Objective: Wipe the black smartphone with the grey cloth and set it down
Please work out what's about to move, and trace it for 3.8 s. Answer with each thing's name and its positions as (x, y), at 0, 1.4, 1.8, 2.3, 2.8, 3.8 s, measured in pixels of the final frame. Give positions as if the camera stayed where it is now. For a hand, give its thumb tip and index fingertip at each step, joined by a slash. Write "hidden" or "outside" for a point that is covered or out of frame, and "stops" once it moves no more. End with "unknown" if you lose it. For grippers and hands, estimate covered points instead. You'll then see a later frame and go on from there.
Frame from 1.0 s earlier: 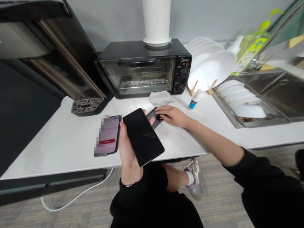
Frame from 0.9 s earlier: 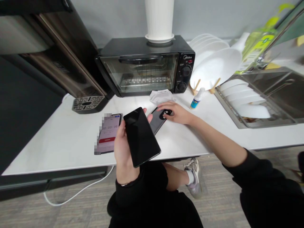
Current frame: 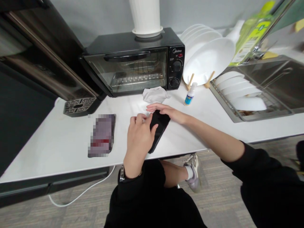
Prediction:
black smartphone: (157, 130) (157, 117) (159, 124) (162, 128) stops
grey cloth: (155, 95) (155, 95) (155, 95) (156, 98) (153, 131) (156, 137)
left hand: (155, 125)/(152, 115) (158, 129)/(152, 121) (155, 134)/(152, 121) (163, 147)/(154, 128) (166, 145)/(156, 134) (168, 130)/(162, 103)
right hand: (159, 114)/(147, 109) (159, 100)/(154, 94) (160, 103)/(155, 101) (163, 101)/(159, 98) (161, 141)/(153, 124) (163, 143)/(151, 136)

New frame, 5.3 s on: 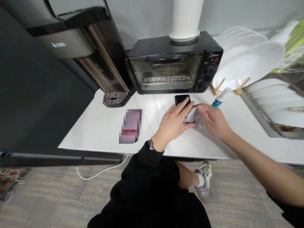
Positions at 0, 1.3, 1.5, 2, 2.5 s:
grey cloth: (195, 115) (195, 126) (189, 144) (184, 139) (185, 139)
left hand: (193, 122)/(194, 105) (184, 133)/(188, 131) (181, 155)/(184, 154) (173, 139)/(174, 129) (176, 147)/(181, 134)
right hand: (194, 110)/(190, 114) (213, 137)/(207, 130) (208, 156)/(204, 153) (195, 134)/(193, 126) (202, 142)/(197, 133)

